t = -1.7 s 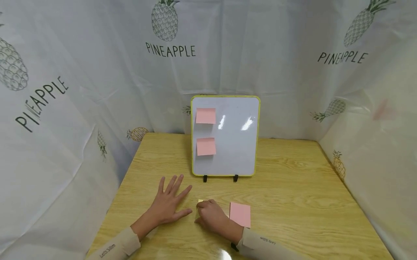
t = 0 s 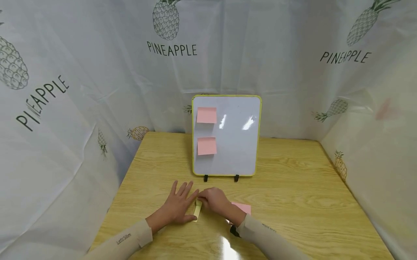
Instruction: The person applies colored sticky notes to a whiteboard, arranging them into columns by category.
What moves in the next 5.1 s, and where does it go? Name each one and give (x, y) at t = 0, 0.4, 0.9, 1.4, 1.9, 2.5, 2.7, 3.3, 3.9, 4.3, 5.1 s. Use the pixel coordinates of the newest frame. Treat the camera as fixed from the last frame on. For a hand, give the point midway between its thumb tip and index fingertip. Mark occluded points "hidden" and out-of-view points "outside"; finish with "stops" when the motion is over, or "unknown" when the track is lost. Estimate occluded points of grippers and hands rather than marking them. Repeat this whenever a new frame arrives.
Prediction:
narrow yellow sticky note: (199, 204) (201, 196) (206, 181) (226, 159) (238, 126) (237, 109) (235, 113) (235, 117) stops
right hand: (198, 202) (201, 192) (208, 182) (229, 159) (242, 127) (241, 111) (238, 114) (236, 120) stops

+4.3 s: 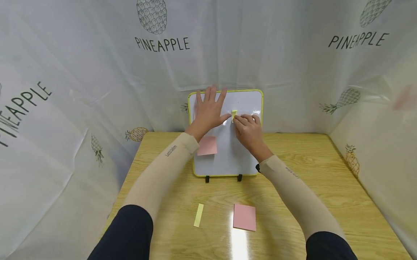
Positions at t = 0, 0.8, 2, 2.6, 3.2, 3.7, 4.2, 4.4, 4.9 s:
left hand: (230, 101) (237, 96) (237, 97) (234, 94) (201, 121) (171, 163) (171, 187) (172, 194) (175, 205)
right hand: (236, 119) (237, 120) (234, 122) (234, 143) (234, 160) (246, 175) (245, 188) (234, 193) (194, 219)

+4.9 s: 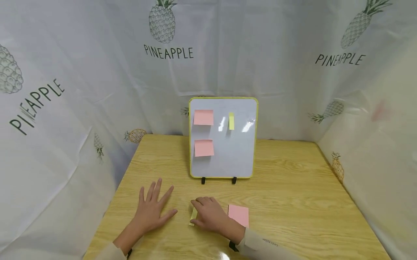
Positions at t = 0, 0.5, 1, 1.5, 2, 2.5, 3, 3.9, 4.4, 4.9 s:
narrow yellow sticky note: (194, 214) (191, 217) (192, 216) (192, 215) (193, 211) (196, 203) (199, 195) (230, 154) (232, 139) (230, 143)
right hand: (191, 215) (190, 225) (195, 223) (195, 220) (193, 207) (198, 200) (202, 190) (234, 157) (237, 140) (232, 146)

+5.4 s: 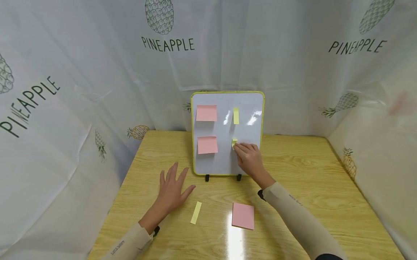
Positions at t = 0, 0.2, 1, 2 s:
left hand: (191, 179) (200, 162) (240, 130) (242, 124)

